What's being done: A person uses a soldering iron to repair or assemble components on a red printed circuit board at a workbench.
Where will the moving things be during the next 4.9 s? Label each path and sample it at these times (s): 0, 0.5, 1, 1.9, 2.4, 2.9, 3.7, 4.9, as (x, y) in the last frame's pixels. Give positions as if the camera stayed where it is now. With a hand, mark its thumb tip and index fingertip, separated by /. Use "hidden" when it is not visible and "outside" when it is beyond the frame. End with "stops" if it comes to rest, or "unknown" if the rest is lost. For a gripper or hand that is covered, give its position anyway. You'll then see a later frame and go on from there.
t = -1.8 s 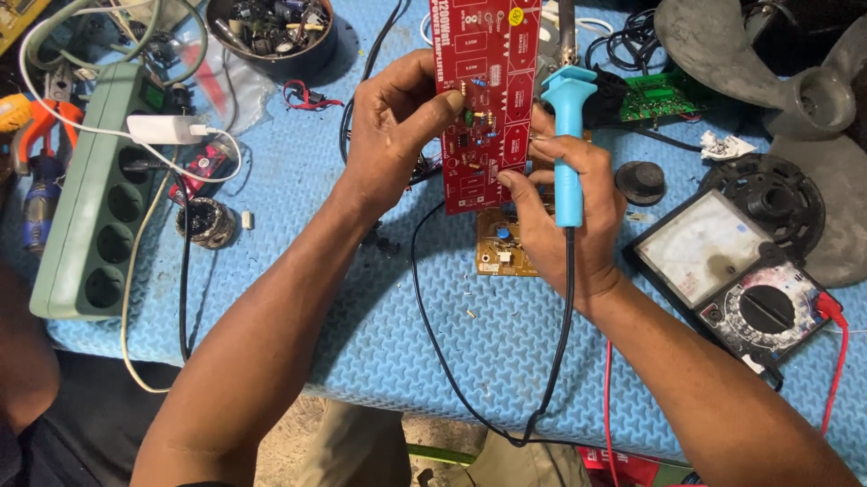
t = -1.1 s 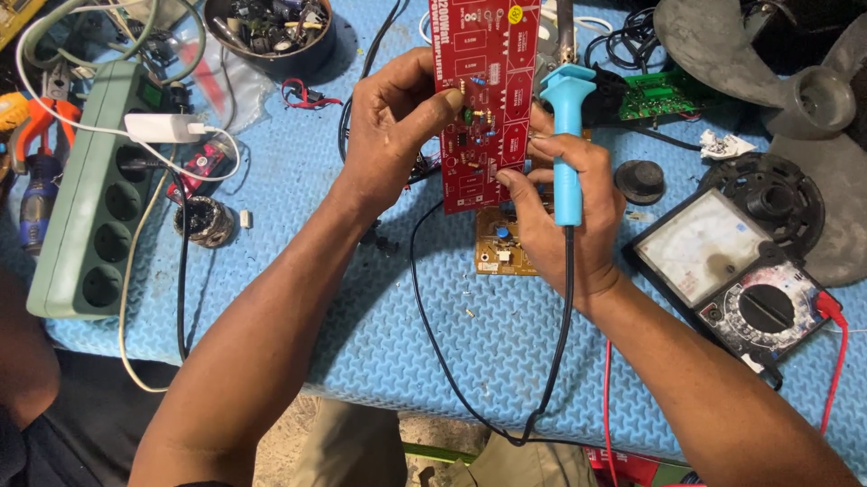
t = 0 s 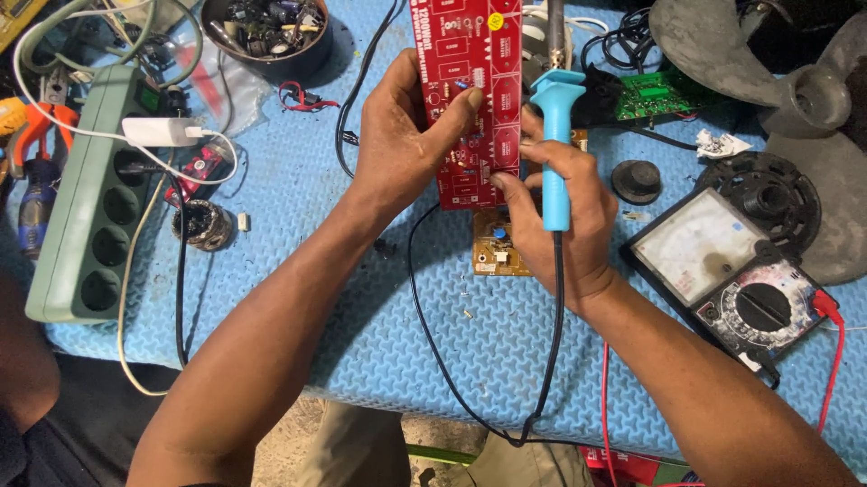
left hand: (473, 94)/(460, 67) (469, 90)/(458, 67) (464, 90)/(451, 65) (465, 90)/(453, 69) (415, 86)/(460, 56) (436, 97)/(459, 61) (454, 93)/(461, 57) (454, 87)/(463, 58)

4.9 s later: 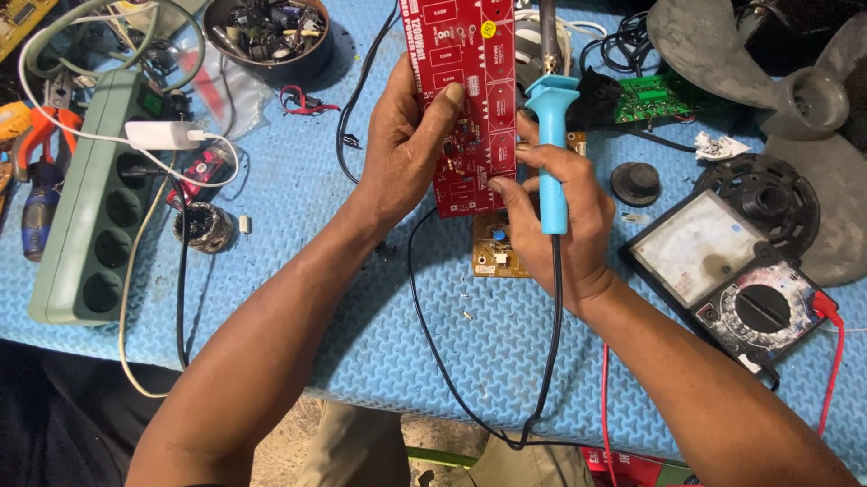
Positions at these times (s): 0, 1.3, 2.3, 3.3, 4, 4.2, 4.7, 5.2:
red circuit board: (465, 78) (452, 75) (460, 80) (463, 84) (462, 84) (466, 83) (475, 79) (484, 78)
left hand: (453, 89)/(462, 61) (458, 92)/(450, 69) (440, 92)/(452, 60) (423, 97)/(454, 75) (410, 90)/(457, 77) (416, 82)/(455, 62) (421, 80)/(458, 74) (429, 79)/(459, 75)

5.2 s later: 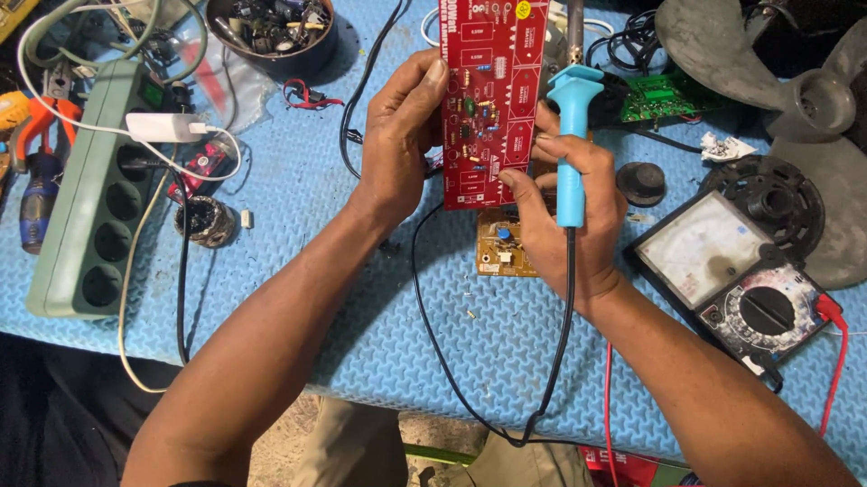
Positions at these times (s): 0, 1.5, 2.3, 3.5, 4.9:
red circuit board: (494, 73) (500, 74) (500, 71) (498, 71) (512, 70)
blue-handled soldering iron: (574, 107) (579, 103) (578, 103) (578, 103) (595, 100)
left hand: (438, 73)/(468, 69) (440, 96)/(460, 87) (439, 94)/(459, 87) (438, 87)/(456, 93) (465, 94)/(477, 71)
right hand: (504, 176)/(545, 144) (508, 173)/(551, 139) (507, 171)/(551, 138) (507, 174)/(551, 141) (517, 165)/(562, 134)

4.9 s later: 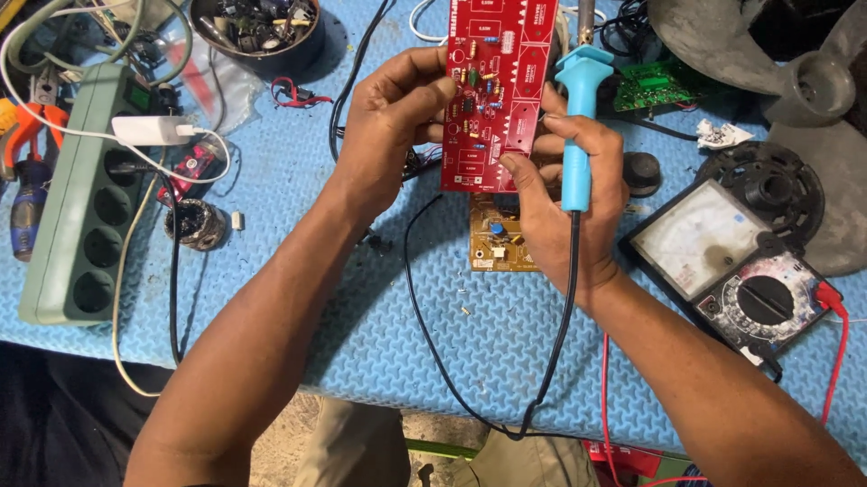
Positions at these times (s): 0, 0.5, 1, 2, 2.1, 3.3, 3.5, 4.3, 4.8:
red circuit board: (497, 61) (500, 60) (502, 57) (507, 59) (508, 56) outside outside (285, 11) outside
blue-handled soldering iron: (583, 89) (584, 86) (587, 86) (590, 86) (592, 83) (558, 106) (567, 95) (552, 112) (574, 127)
left hand: (450, 87)/(463, 63) (459, 101)/(465, 62) (467, 101)/(470, 59) (466, 113)/(477, 45) (471, 108)/(472, 42) (527, 150)/(492, 65) (506, 145)/(483, 87) (451, 141)/(444, 112) (431, 140)/(433, 105)
right hand: (506, 158)/(550, 126) (509, 155)/(552, 124) (512, 153)/(555, 122) (515, 151)/(560, 122) (516, 151)/(563, 125) (502, 170)/(538, 164) (498, 158)/(525, 152) (508, 182)/(511, 162) (580, 165)/(597, 144)

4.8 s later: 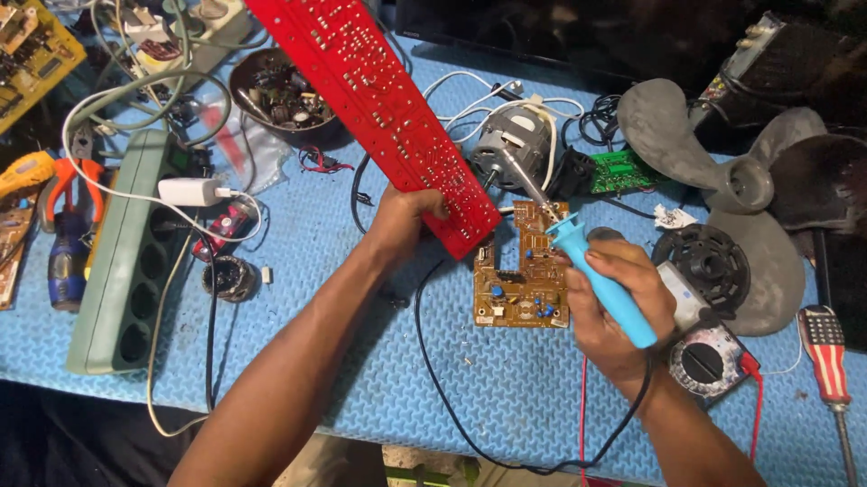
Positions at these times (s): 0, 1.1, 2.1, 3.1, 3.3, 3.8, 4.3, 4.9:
red circuit board: (373, 95) (410, 129) (409, 129) (408, 128) stops
blue-handled soldering iron: (570, 239) (539, 260) stops
left hand: (445, 214)/(447, 183) (442, 215)/(446, 186) (444, 218)/(454, 186) (447, 217)/(455, 180) (447, 217)/(456, 181) (445, 223)/(456, 180) (445, 222)/(457, 176) (446, 216)/(461, 172)
right hand: (574, 267)/(587, 256) (545, 282)/(554, 268) stops

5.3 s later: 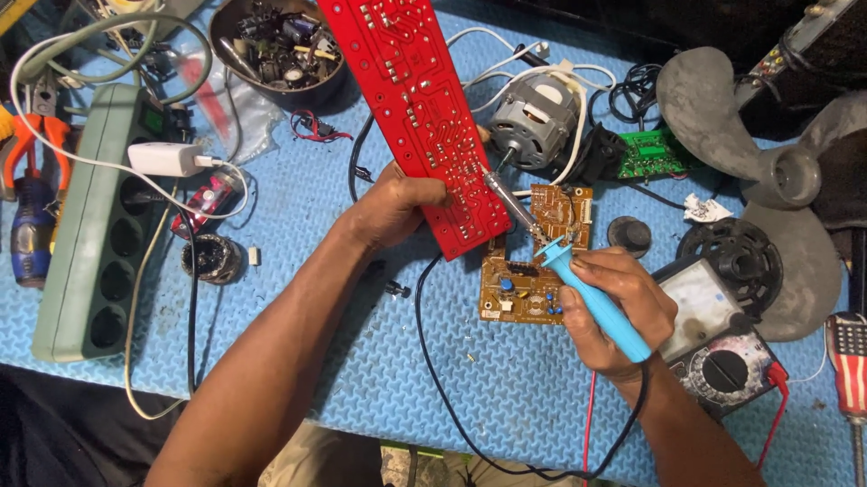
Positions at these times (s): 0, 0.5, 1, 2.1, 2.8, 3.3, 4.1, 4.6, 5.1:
red circuit board: (410, 95) (409, 95) (410, 96) (415, 98) (413, 98) (415, 100) (418, 103) (408, 95) (363, 65)
blue-handled soldering iron: (558, 260) (558, 258) (560, 259) (564, 263) (564, 260) (565, 261) (565, 263) (574, 261) (607, 238)
left hand: (461, 205)/(479, 156) (463, 202)/(481, 154) (460, 202)/(480, 155) (469, 203)/(483, 152) (462, 203)/(481, 150) (464, 203)/(480, 151) (461, 202)/(481, 157) (465, 199)/(481, 147) (480, 196)/(482, 165)
right hand: (565, 284)/(575, 268) (566, 283)/(573, 269) (566, 286)/(574, 270) (570, 290)/(582, 275) (568, 288)/(578, 272) (570, 287)/(580, 272) (572, 288)/(582, 273) (581, 289)/(593, 273) (606, 267)/(624, 251)

